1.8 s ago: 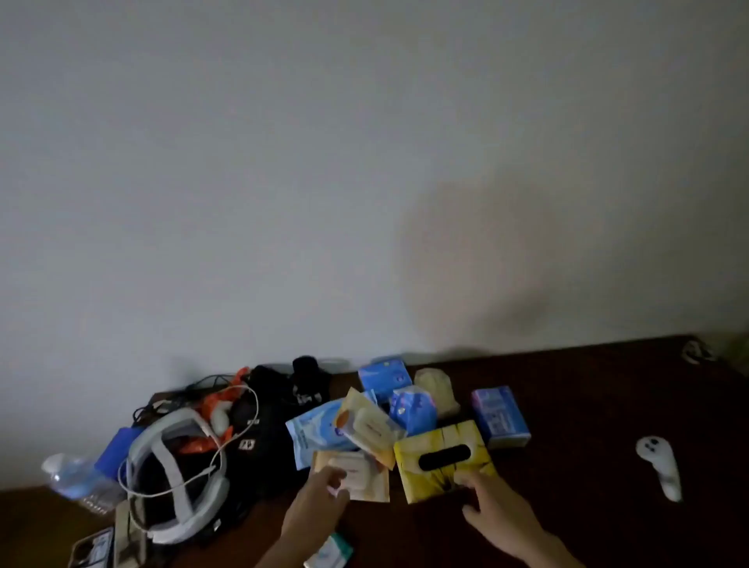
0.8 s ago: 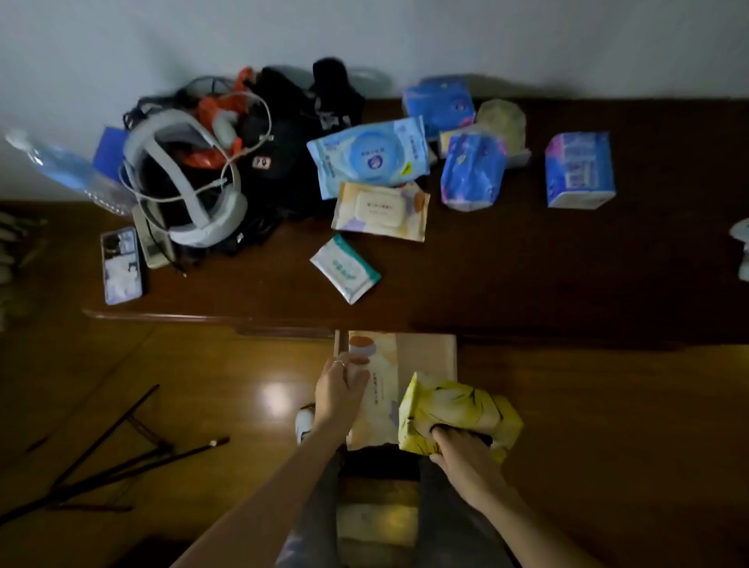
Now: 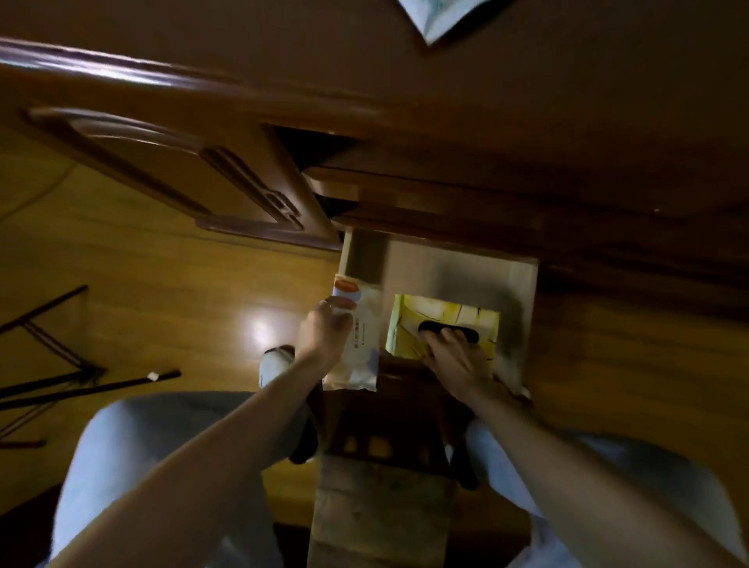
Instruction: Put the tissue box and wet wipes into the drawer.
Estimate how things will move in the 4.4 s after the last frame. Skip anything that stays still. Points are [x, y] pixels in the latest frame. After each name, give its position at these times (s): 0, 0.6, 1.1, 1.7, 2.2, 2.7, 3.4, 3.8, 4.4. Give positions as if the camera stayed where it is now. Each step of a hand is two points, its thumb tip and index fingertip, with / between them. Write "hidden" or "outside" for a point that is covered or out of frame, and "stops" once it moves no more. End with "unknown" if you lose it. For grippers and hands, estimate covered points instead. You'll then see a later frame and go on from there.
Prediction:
yellow tissue box: [444, 330] [417, 327] [411, 321] [367, 331] [368, 340] stops
beige wet wipes pack: [353, 334] [367, 332] [356, 321] [323, 320] [402, 327] [410, 333] [414, 355] stops
small white and teal wipes pack: [439, 14] [439, 14] [439, 14] [439, 14] [439, 14] [439, 14] [439, 14] [439, 14] [473, 39]
left hand: [345, 316]/[352, 309] [368, 304]/[365, 292] [342, 296]/[342, 288] [305, 310]/[301, 293] [388, 318]/[383, 273] [376, 335]/[380, 303] [406, 287]/[422, 265] outside [508, 151]/outside
right hand: [425, 359]/[422, 331] [428, 322]/[433, 301] [416, 317]/[434, 286] [363, 341]/[398, 303] [415, 312]/[414, 305] [416, 342]/[421, 332] [445, 289]/[445, 267] [625, 5]/outside outside

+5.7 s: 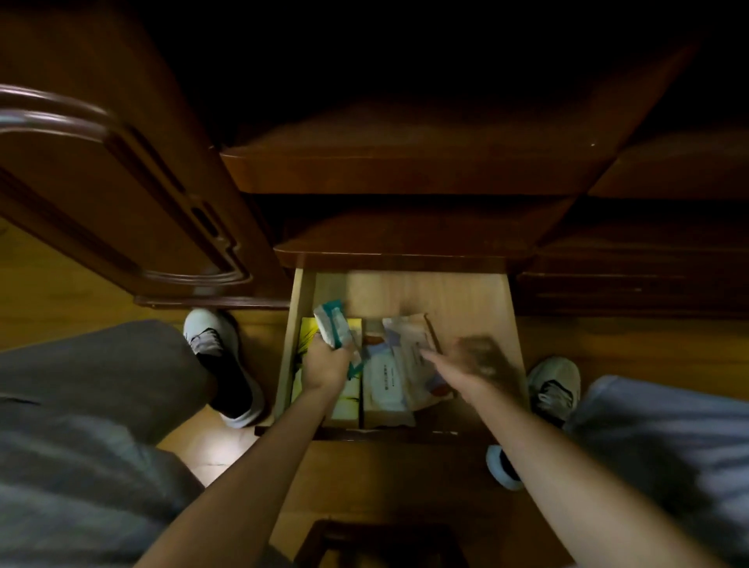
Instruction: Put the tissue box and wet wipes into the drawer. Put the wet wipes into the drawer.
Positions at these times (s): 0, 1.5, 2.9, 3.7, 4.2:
beige wet wipes pack: [417, 360] [438, 384] [437, 345] stops
small white and teal wipes pack: [337, 335] [374, 342] [365, 359] hidden hidden
left hand: [347, 341]/[339, 336] [368, 356]/[364, 347] [347, 355]/[346, 358] outside outside
right hand: [420, 349]/[441, 344] [415, 341]/[425, 333] [392, 209]/[378, 211] outside outside

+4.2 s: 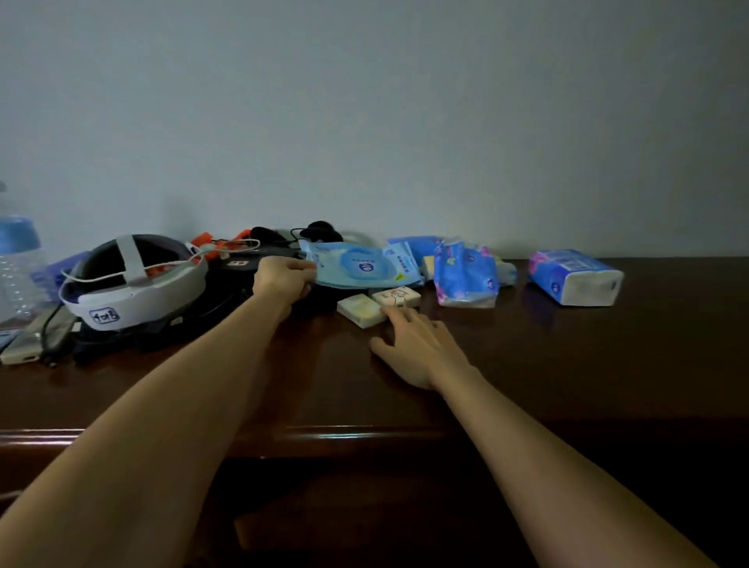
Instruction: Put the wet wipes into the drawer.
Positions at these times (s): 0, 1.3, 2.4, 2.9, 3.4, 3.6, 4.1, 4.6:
large light blue wet wipes pack: [360, 265] outside outside outside outside outside stops
left hand: [316, 274]/[314, 270] outside outside outside outside outside outside outside
right hand: [372, 337]/[382, 304] outside outside outside outside outside outside outside

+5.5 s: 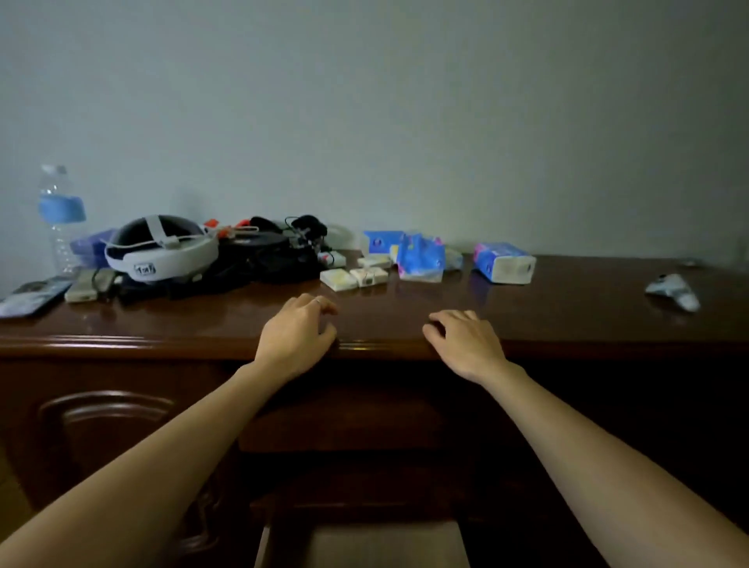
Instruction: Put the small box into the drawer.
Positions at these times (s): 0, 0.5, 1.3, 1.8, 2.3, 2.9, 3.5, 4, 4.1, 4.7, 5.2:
pink printed pocket tissue pack: [370, 276] [370, 276] [370, 276] [373, 299] [417, 301] [406, 314] outside outside outside outside outside
pale green pocket tissue pack: [374, 260] [374, 260] [372, 279] [371, 292] [418, 290] hidden hidden outside outside hidden hidden
blue and red pocket tissue pack: [332, 259] [332, 259] [335, 253] [365, 266] [374, 268] [376, 308] outside outside outside outside outside
white and yellow pocket tissue pack: [338, 280] [345, 279] hidden hidden hidden hidden hidden outside outside outside hidden
left hand: [331, 322]/[335, 309] [361, 287]/[349, 274] [348, 266]/[341, 252] [349, 290]/[350, 265] [389, 280]/[382, 272] [380, 308]/[372, 300] outside/[321, 567] outside outside outside outside/[243, 566]
right hand: [425, 324]/[429, 314] [393, 294]/[396, 286] [368, 265]/[372, 271] [367, 283]/[377, 283] [408, 291]/[411, 285] [385, 310]/[408, 304] [428, 547]/outside outside outside [313, 561]/[315, 554] [290, 565]/[297, 559]

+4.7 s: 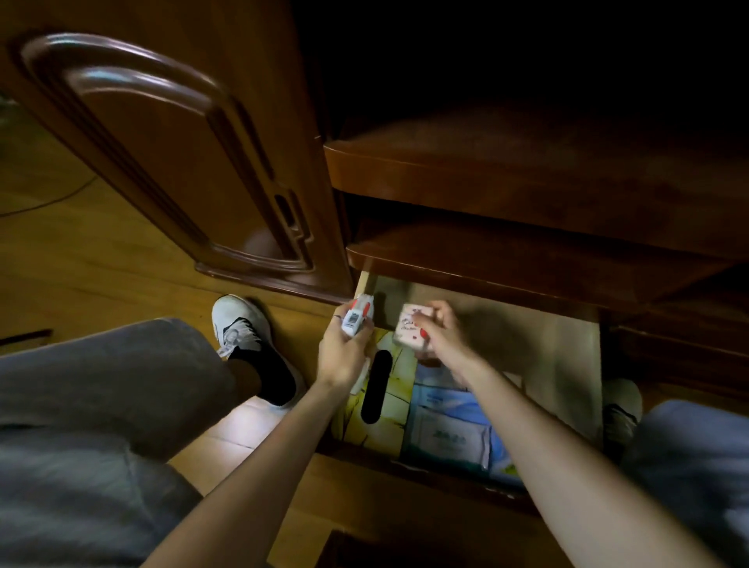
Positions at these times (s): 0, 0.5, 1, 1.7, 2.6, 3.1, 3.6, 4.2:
pink printed pocket tissue pack: [413, 327] [384, 313] stops
blue and red pocket tissue pack: [357, 316] [347, 327] [350, 326] [350, 328] [391, 317] [457, 334] [431, 329] [432, 328]
white and yellow pocket tissue pack: [359, 377] hidden hidden hidden hidden [354, 367] [358, 365] [363, 362]
left hand: [367, 322]/[359, 307] [359, 340]/[342, 301] [363, 340]/[349, 303] [363, 339]/[348, 303] [402, 332]/[374, 294] [362, 328]/[354, 311] [355, 330]/[359, 315] [359, 324]/[370, 308]
right hand: [416, 316]/[419, 309] [389, 304]/[395, 300] [388, 322]/[393, 299] [402, 320]/[412, 305] [400, 322]/[400, 315] [464, 329]/[473, 322] [438, 326]/[447, 322] [434, 318]/[450, 316]

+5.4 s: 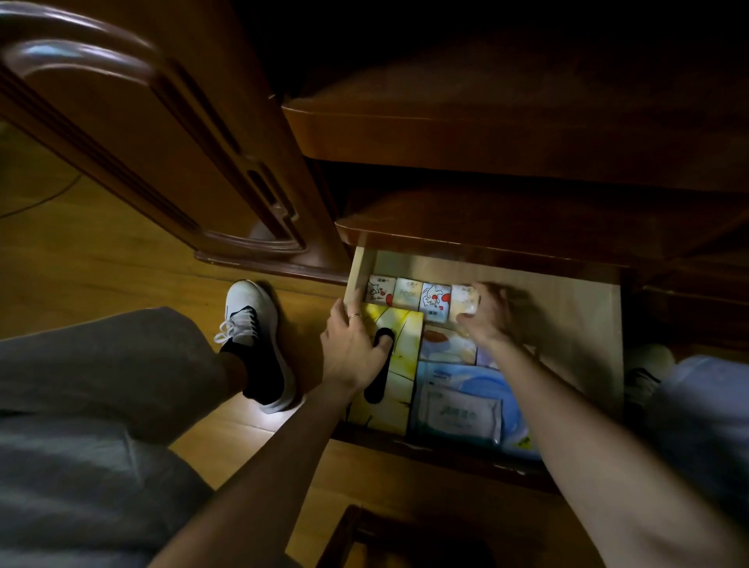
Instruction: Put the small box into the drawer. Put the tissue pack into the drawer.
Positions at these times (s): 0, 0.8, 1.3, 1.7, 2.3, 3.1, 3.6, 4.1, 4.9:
blue soft tissue pack: hidden hidden hidden hidden outside hidden [476, 374] [460, 414] [465, 419]
cream pocket tissue packs: hidden hidden hidden hidden outside hidden [401, 334] [417, 347] [446, 364]
left hand: [387, 334]/[355, 288] [395, 309]/[385, 284] unknown

